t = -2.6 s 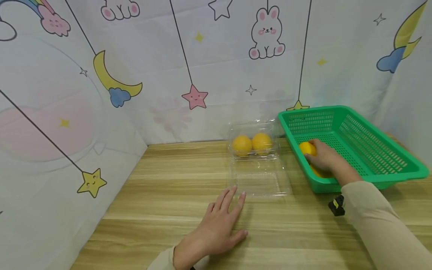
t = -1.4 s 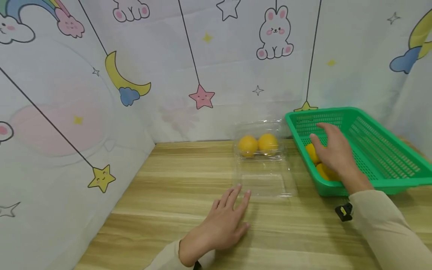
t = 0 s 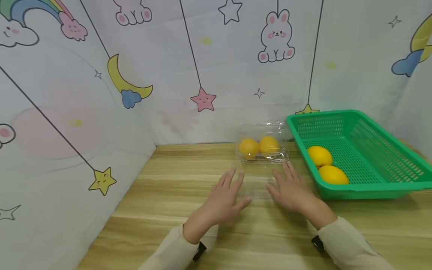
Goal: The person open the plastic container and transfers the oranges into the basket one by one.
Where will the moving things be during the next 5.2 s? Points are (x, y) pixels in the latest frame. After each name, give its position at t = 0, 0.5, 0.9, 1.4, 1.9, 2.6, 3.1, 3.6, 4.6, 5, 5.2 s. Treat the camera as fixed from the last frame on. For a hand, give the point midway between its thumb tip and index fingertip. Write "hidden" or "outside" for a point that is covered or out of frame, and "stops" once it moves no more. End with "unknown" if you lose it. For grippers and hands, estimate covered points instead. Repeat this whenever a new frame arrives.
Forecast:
clear plastic clamshell container: (263, 168) (264, 168) (260, 168) (249, 167) (240, 167) (228, 166) (220, 166) (215, 164) (212, 159) (212, 155) (212, 152)
left hand: (243, 185) (247, 173) (243, 174) (232, 173) (223, 174) (212, 174) (205, 173) (202, 171) (200, 166) (198, 163) (197, 160)
right hand: (264, 175) (265, 177) (263, 179) (253, 178) (243, 175) (233, 173) (224, 170) unknown

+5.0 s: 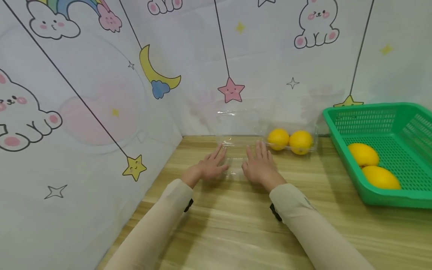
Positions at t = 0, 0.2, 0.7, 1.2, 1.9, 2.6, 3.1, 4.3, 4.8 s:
clear plastic clamshell container: (238, 148) (238, 146) (231, 143) stops
clear plastic clamshell container: (291, 140) (291, 140) (291, 140) (291, 140) (291, 140) (290, 140) (293, 145) (298, 158) (299, 169)
orange: (278, 140) (278, 140) (278, 140) (278, 140) (278, 140) (281, 140) (284, 146) (288, 160) (288, 172)
left hand: (224, 156) (222, 153) (217, 151) (214, 147) (256, 147) (279, 144) (283, 148) (286, 161) (286, 174)
right hand: (242, 153) (239, 151) (233, 150) (249, 153) (282, 145) (285, 145) (289, 151) (294, 166) (295, 178)

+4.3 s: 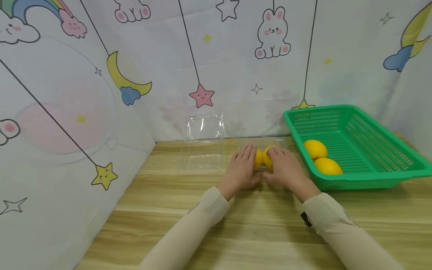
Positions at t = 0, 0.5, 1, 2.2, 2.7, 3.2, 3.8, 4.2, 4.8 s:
clear plastic clamshell container: (263, 155) (264, 165) (265, 174) stops
orange: (255, 157) (255, 169) (255, 178) (252, 181) (252, 178) stops
left hand: (254, 159) (255, 171) (254, 178) (241, 180) (236, 194) (239, 193) stops
right hand: (261, 163) (262, 174) (263, 181) (263, 185) (263, 185) (263, 185) (255, 191) stops

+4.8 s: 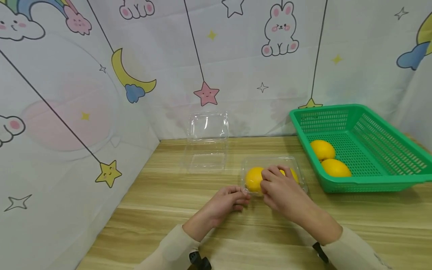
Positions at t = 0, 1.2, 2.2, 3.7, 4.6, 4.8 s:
left hand: (244, 193) (239, 191) (273, 182) (284, 183) stops
right hand: (262, 194) (265, 190) (272, 180) (296, 183) (297, 191) (297, 193)

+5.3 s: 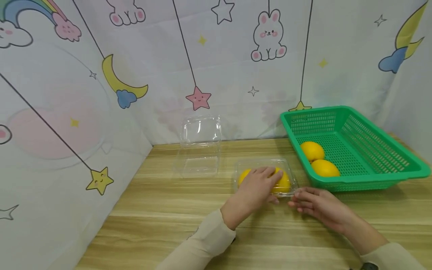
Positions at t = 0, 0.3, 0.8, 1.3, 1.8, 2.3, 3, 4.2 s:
left hand: (276, 186) (276, 187) (276, 187) (277, 186) (277, 186) (276, 185) (277, 180) (242, 206)
right hand: (289, 194) (288, 194) (289, 193) (290, 193) (290, 193) (289, 193) (296, 195) (268, 181)

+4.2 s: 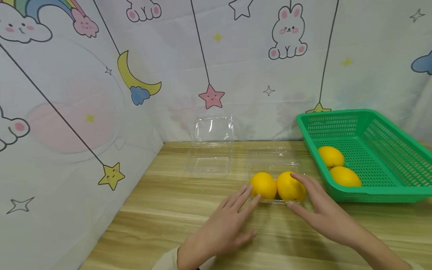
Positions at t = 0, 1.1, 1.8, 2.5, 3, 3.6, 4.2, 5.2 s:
orange: (263, 186) (263, 185) (263, 184) (262, 185) (263, 183) (262, 177) (282, 166) (357, 153)
right hand: (282, 187) (254, 183) (256, 184) (254, 184) (254, 183) (254, 174) (272, 164) (345, 151)

